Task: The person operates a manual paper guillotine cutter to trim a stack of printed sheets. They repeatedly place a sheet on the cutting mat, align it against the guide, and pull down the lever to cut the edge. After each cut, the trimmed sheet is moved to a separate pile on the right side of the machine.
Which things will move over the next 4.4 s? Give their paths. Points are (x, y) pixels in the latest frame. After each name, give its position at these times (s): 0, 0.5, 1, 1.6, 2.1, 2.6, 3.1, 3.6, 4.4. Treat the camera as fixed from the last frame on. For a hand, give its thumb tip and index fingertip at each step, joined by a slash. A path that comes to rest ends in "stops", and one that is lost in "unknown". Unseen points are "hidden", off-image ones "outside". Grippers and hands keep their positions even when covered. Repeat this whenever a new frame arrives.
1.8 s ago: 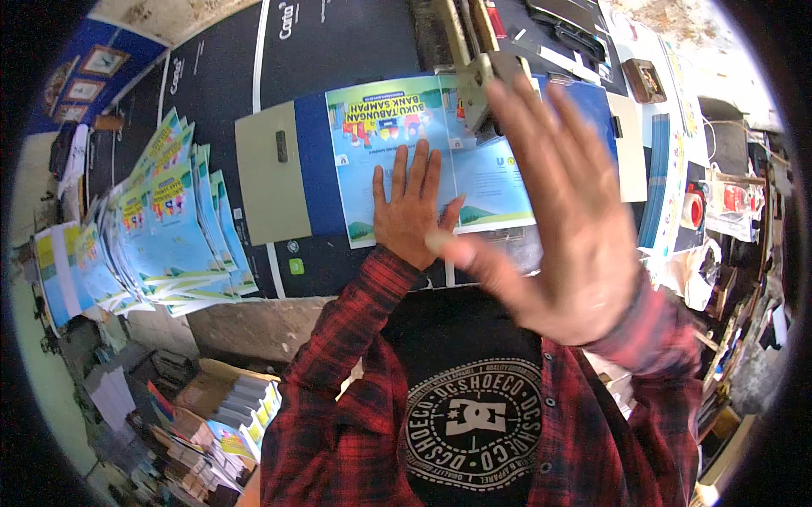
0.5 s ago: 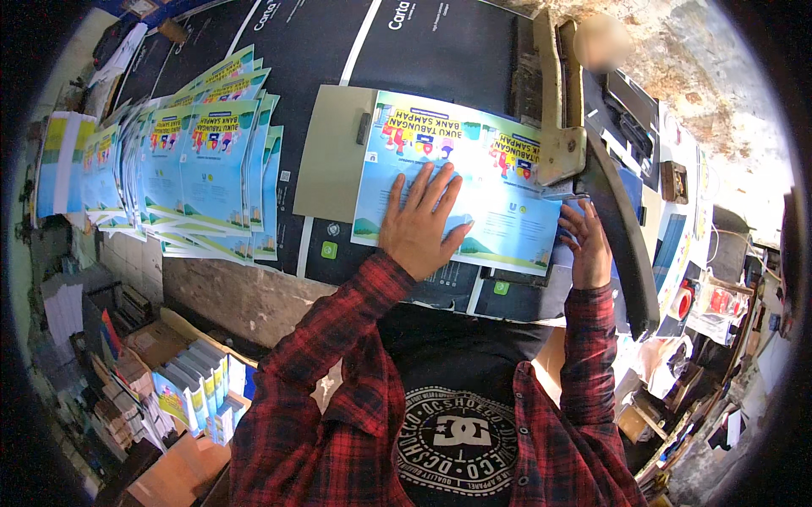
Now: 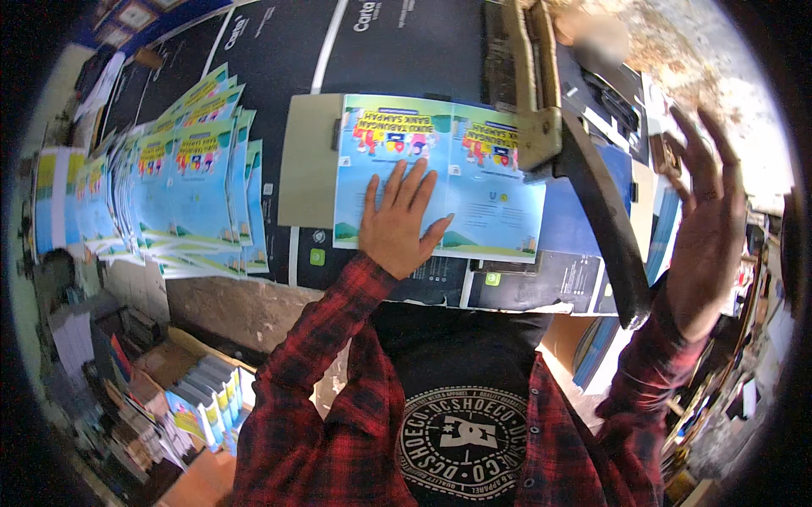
long-arm stapler with dark lever handle: (601, 209) (577, 160) (608, 223) stops
light blue printed booklet sheet: (441, 177) (444, 180) (440, 189) (111, 168) hidden hidden hidden hidden hidden
light blue printed booklet sheet: hidden hidden hidden hidden hidden (663, 254) (658, 253) (608, 330) (541, 195)
left hand: (444, 219)/(430, 173) (443, 217)/(431, 173) (349, 187)/(333, 182) (119, 186)/(105, 190) (196, 234)/(214, 216) outside (595, 354)/(597, 362) (565, 356)/(575, 270) (458, 178)/(460, 180)
right hand: (728, 180)/(704, 108) (498, 283)/(542, 195) (530, 232)/(559, 199) (552, 268)/(579, 235) (635, 276)/(664, 266) (664, 273)/(670, 275) (660, 248)/(666, 267) (624, 321)/(619, 315) (540, 199)/(567, 173)

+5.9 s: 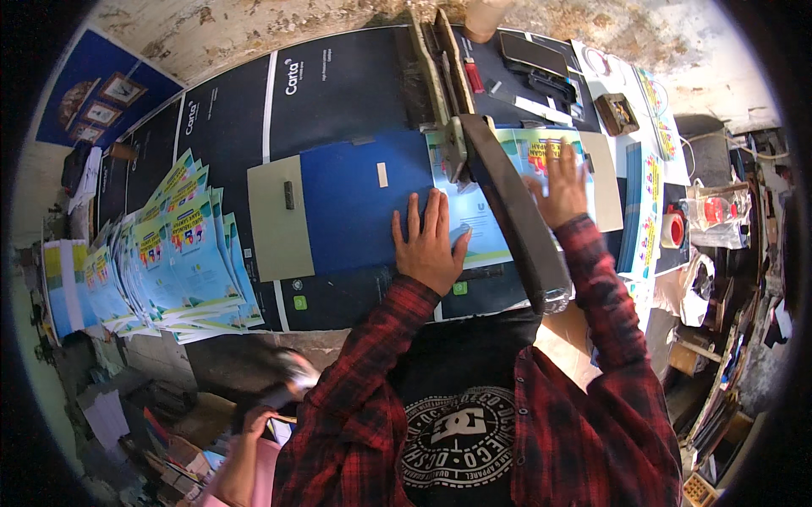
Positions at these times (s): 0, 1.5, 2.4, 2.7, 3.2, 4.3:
long-arm stapler with dark lever handle: (518, 209) (518, 209) (476, 165) (510, 214) stops
light blue printed booklet sheet: (514, 193) (480, 193) (470, 199) (466, 201) (460, 203) (419, 209)
left hand: (463, 236)/(442, 195) (429, 238)/(415, 204) unknown
right hand: (527, 175)/(548, 141) (537, 196)/(563, 161) (437, 275)/(459, 199) (530, 193)/(540, 152) (442, 256)/(460, 204) (492, 222)/(495, 183)

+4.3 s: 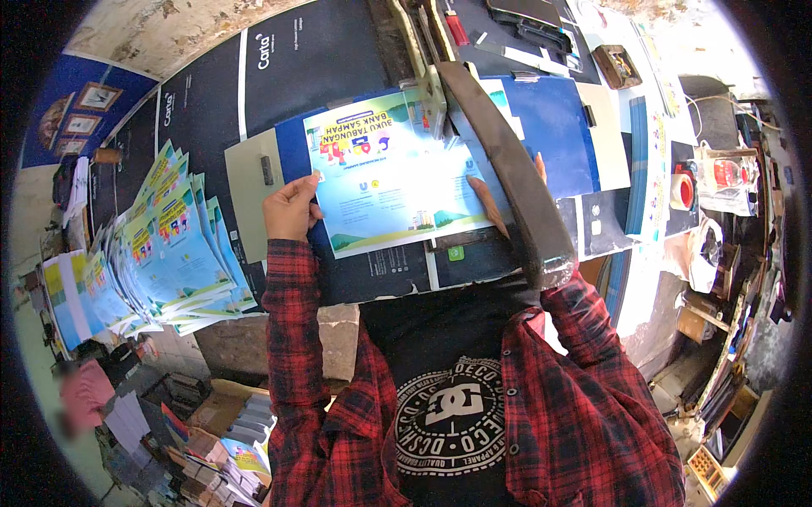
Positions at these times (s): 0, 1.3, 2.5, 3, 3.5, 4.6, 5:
long-arm stapler with dark lever handle: (510, 167) (479, 125) (496, 179) (496, 179) (485, 134) (509, 161) (509, 161)
light blue printed booklet sheet: (412, 167) (424, 158) (385, 160) (366, 176) (376, 164) hidden hidden
left hand: (317, 174)/(318, 180) (438, 188)/(402, 152) (396, 192)/(358, 159) (420, 198)/(382, 161) (334, 192)/(296, 182) (184, 259)/(171, 240) (273, 387)/(248, 337)
right hand: (494, 180)/(496, 137) (430, 217)/(459, 138) (498, 137)/(489, 121) (483, 65)/outside (492, 147)/(484, 80) (641, 170)/(681, 180) (633, 164)/(668, 173)

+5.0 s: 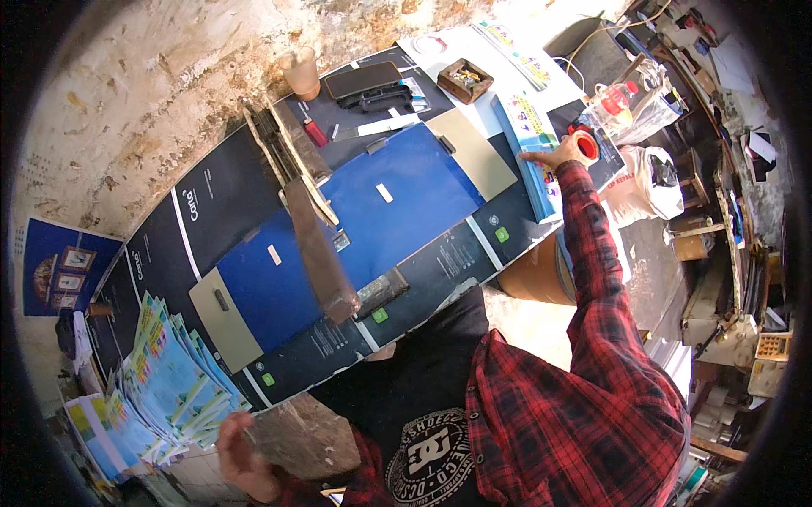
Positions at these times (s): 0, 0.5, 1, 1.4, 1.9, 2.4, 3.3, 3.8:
long-arm stapler with dark lever handle: (320, 250) (320, 250) (320, 250) (320, 250) (320, 250) (320, 250) (320, 250) (308, 221)
light blue printed booklet sheet: (535, 152) (479, 282) (388, 257) (383, 223) (387, 216) stops
left hand: (257, 447)/(233, 417) (443, 343)/(388, 281) (346, 283)/(342, 277) (307, 278)/(298, 264) (303, 262)/(309, 264) (305, 258)/(310, 257) (362, 265)/(332, 245) (361, 268)/(332, 246)
right hand: (521, 155)/(564, 140) (501, 270)/(509, 257) (379, 209)/(372, 182) (363, 225)/(373, 187) (376, 213)/(386, 174) (362, 218)/(376, 174) (320, 164)/(321, 106) (330, 296)/(312, 229)

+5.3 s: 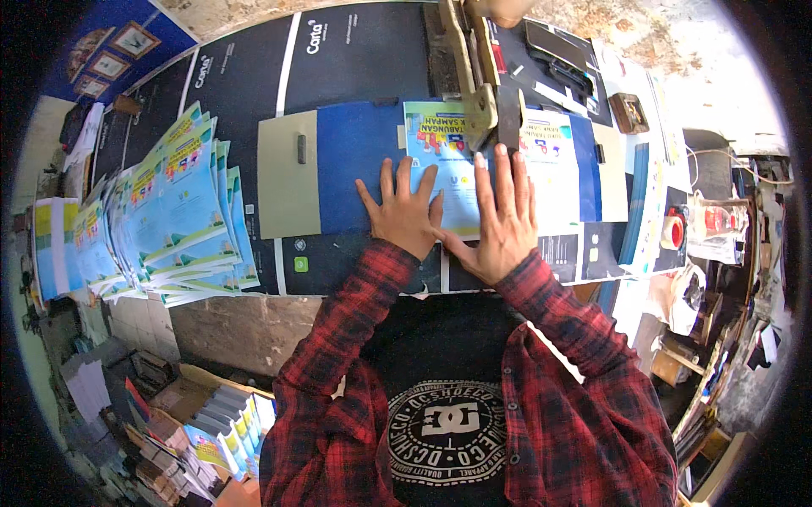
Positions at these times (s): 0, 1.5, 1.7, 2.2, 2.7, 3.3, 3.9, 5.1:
long-arm stapler with dark lever handle: (509, 133) (540, 172) (540, 172) (501, 125) (540, 161) (540, 161) (540, 161) (503, 133)
light blue printed booklet sheet: (490, 169) (429, 167) (437, 167) (424, 171) (437, 169) (401, 171) (400, 172) (395, 175)
left hand: (437, 195)/(428, 165) (340, 164)/(322, 148) (434, 204)/(416, 160) (439, 207)/(415, 169) (443, 205)/(418, 164) (401, 201)/(375, 167) (448, 201)/(421, 162) (443, 203)/(415, 163)
right hand: (445, 230)/(477, 155) (477, 195)/(497, 154) (493, 195)/(501, 156) (462, 164)/(502, 69) (570, 140)/(550, 99) (520, 164)/(507, 153) (626, 75)/(604, 40) (479, 173)/(506, 85)

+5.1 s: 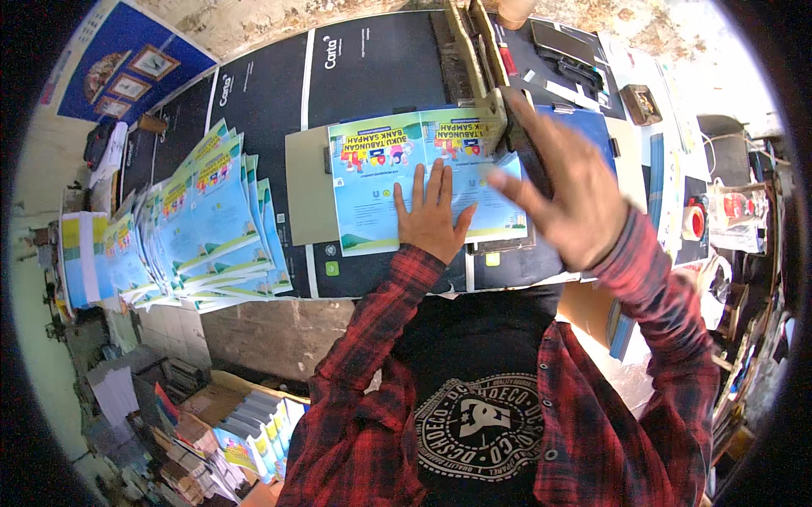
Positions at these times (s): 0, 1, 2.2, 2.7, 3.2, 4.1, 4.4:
long-arm stapler with dark lever handle: (527, 139) (559, 167) stops
light blue printed booklet sheet: (426, 180) (102, 190) hidden hidden hidden hidden hidden
light blue printed booklet sheet: hidden hidden (659, 203) (666, 202) (582, 265) (536, 176) (543, 176)
left hand: (472, 207)/(446, 169) (129, 303)/(116, 291) (304, 271)/(296, 239) (476, 380)/(490, 325) (536, 278)/(530, 244) (431, 165)/(433, 169) (442, 167)/(443, 170)
right hand: (505, 178)/(528, 94) (722, 203)/(715, 169) (653, 203)/(683, 217) (665, 204)/(674, 211) (607, 250)/(609, 238) (528, 159)/(552, 136) (539, 160)/(564, 136)

